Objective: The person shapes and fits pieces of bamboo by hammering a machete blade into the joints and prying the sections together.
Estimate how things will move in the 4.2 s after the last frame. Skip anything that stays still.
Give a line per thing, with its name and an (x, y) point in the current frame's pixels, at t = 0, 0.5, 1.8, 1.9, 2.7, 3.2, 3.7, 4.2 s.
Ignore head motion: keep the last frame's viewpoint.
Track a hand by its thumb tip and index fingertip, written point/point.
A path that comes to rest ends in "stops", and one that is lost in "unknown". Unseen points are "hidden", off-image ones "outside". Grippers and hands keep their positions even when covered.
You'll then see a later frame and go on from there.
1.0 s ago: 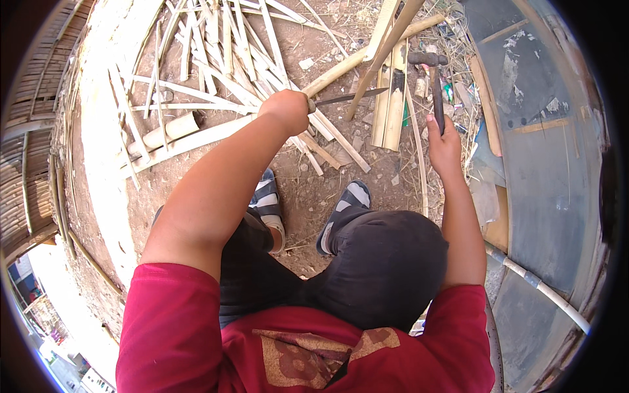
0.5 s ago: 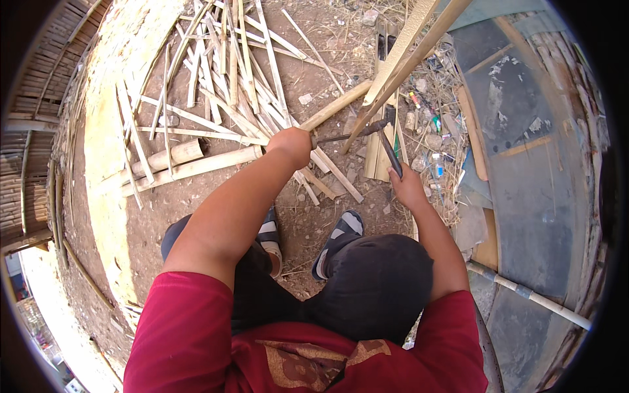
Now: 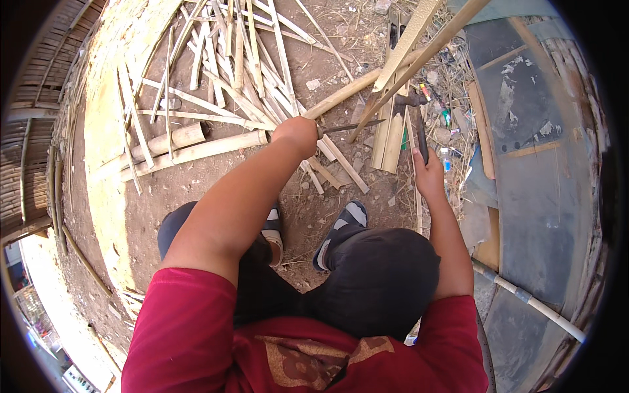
dark-bladed machete: (339, 129) (341, 130) (338, 133) (339, 131) (338, 133) (339, 134) (336, 142) (343, 142)
dark-handled hammer: (420, 126) (425, 129) (415, 130) (416, 127) (391, 153) (376, 142) (374, 154) (417, 174)
left hand: (307, 141)/(307, 141) (309, 140)/(308, 142) (304, 144)/(308, 146) (305, 144)/(309, 145) (307, 145)/(313, 145) (308, 148)/(312, 148) (306, 153)/(313, 152) (316, 156)/(322, 154)
right hand: (414, 152)/(417, 157) (409, 157)/(412, 164) (405, 157)/(408, 163) (400, 158)/(405, 164) (395, 176)/(399, 179) (384, 166)/(388, 170) (381, 177)/(388, 181) (414, 195)/(416, 204)

